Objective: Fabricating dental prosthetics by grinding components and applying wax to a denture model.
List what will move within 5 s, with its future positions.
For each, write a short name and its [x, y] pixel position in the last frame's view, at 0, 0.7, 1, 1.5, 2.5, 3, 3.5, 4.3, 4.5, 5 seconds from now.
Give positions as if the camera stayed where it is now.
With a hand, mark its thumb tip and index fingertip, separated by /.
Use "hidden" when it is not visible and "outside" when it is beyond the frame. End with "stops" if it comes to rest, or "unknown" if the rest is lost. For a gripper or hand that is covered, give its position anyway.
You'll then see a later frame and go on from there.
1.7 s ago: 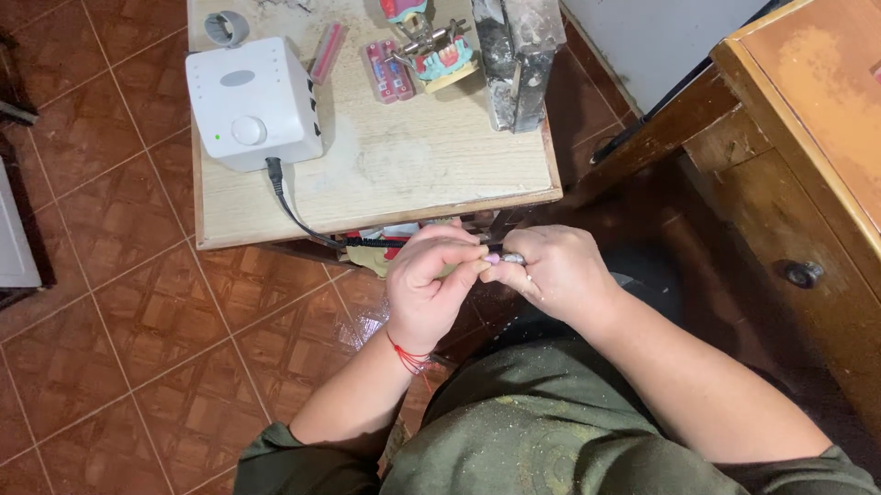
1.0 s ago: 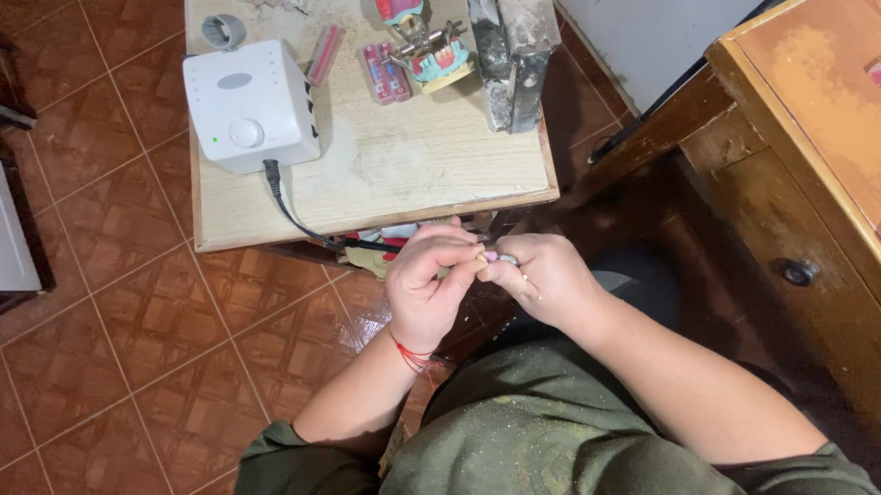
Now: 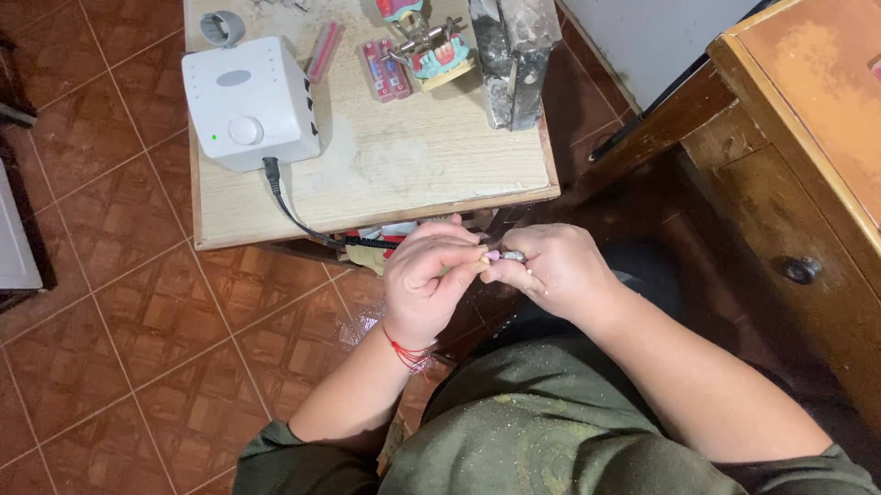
rotary grinder handpiece with pink bit: [513, 256] [514, 256] [515, 252] [516, 254] [513, 257] [515, 251] [515, 252] [511, 256] [512, 256] [539, 239]
left hand: [488, 257]/[483, 252] [485, 256]/[481, 249] [486, 256]/[485, 249] [487, 256]/[486, 250] [486, 254]/[483, 250] [487, 253]/[485, 249] [485, 252]/[484, 246] [483, 251]/[483, 248] [485, 253]/[483, 247] [476, 242]/[478, 235]
right hand: [482, 267]/[508, 262] [483, 264]/[510, 259] [484, 266]/[510, 258] [484, 263]/[516, 258] [482, 262]/[510, 267] [484, 260]/[512, 258] [485, 259]/[516, 253] [481, 259]/[511, 269] [482, 258]/[511, 270] [491, 244]/[491, 251]

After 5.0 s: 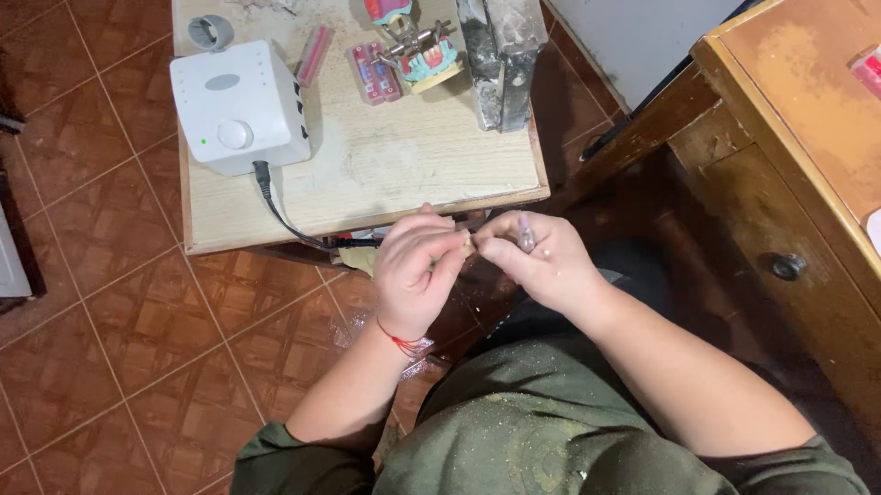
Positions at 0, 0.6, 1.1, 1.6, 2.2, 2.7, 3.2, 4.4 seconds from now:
rotary grinder handpiece with pink bit: [526, 239] [518, 237] [513, 235] [536, 219] [383, 166] [329, 142] [364, 157] hidden
left hand: [465, 243]/[467, 236] [473, 262]/[483, 249] [341, 136]/[342, 145] [334, 152]/[334, 159] [412, 222]/[410, 214] [355, 180]/[350, 175] [496, 189]/[494, 188] outside
right hand: [480, 246]/[481, 252] [480, 262]/[482, 265] [481, 253]/[497, 251] [490, 244]/[495, 225] [575, 186]/[587, 154] [423, 248]/[414, 188] [639, 207]/[634, 176] outside

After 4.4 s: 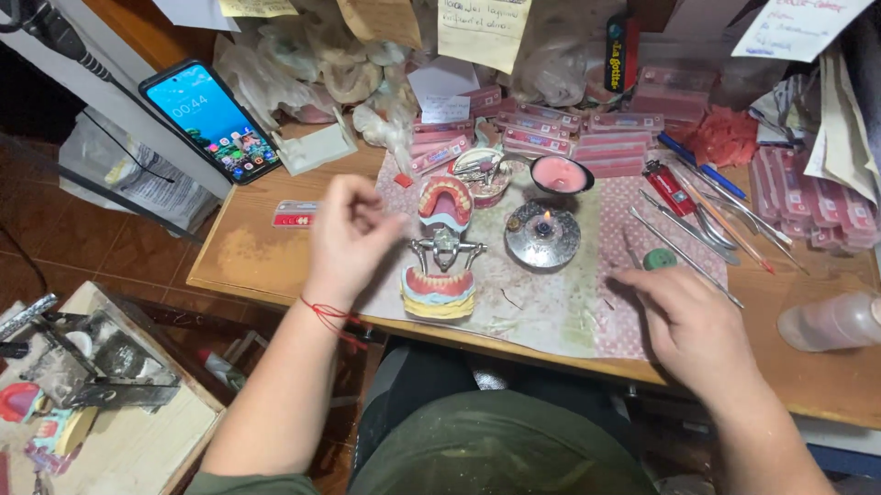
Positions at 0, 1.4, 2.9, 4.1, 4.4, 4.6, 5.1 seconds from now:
denture model on metal articulator: [442, 254] [445, 290] stops
left hand: [407, 219]/[376, 202] [466, 240]/[462, 241] [482, 256]/[471, 260] stops
right hand: [647, 294]/[618, 278] [632, 242]/[606, 234] [626, 248]/[599, 236] stops

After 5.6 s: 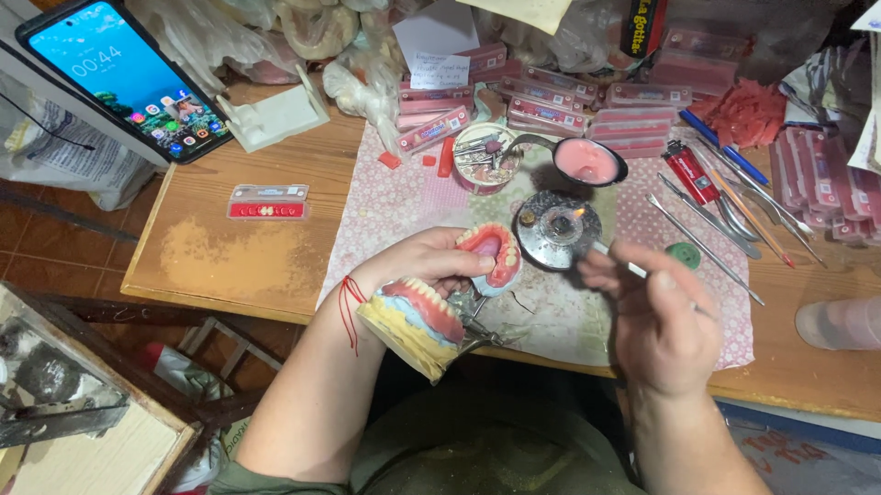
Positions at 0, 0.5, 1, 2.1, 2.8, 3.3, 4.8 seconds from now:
metal wax spatula: [641, 272] [582, 304] [580, 303] [581, 303] [586, 308] [591, 307] [692, 241]
left hand: [492, 262]/[482, 267] [492, 267]/[494, 275] [494, 273]/[510, 269] [491, 270]/[488, 273] [494, 268]/[509, 269] [495, 268]/[512, 267] [495, 265]/[494, 269]
right hand: [659, 277]/[620, 247] [600, 317]/[564, 294] [603, 316]/[568, 295] [606, 311]/[573, 298] [605, 320]/[576, 302] [608, 324]/[584, 305] [703, 238]/[680, 224]

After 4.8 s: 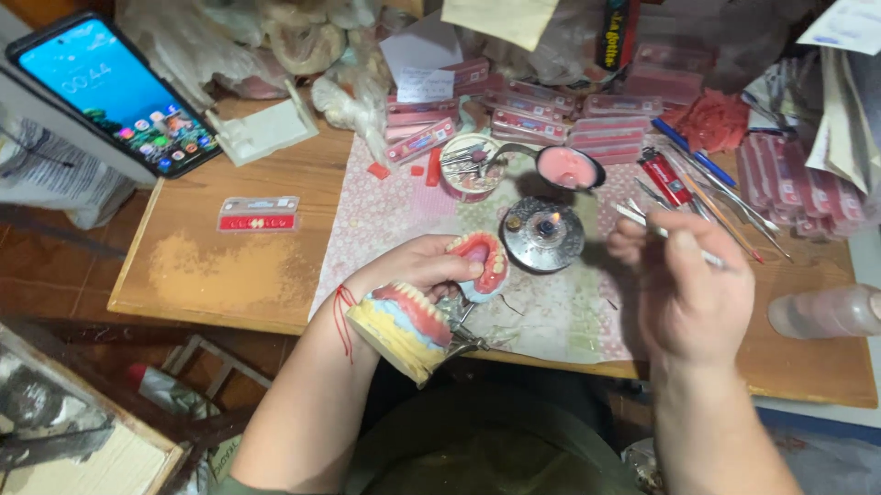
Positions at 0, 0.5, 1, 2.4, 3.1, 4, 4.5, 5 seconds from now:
metal wax spatula: [666, 237] [653, 210] [648, 206] [642, 209] [635, 235] [588, 306] [578, 316] [589, 312]
left hand: [483, 266]/[482, 271] [484, 269]/[476, 274] [483, 266]/[483, 268] [482, 263]/[471, 273] [482, 265]/[474, 274] [489, 270]/[484, 277] [494, 269]/[490, 277] [502, 271]/[493, 280]
right hand: [676, 233]/[654, 222] [662, 211]/[643, 195] [661, 207]/[641, 193] [660, 210]/[634, 196] [660, 230]/[632, 223] [607, 321]/[577, 304] [595, 336]/[566, 318] [614, 329]/[584, 316]

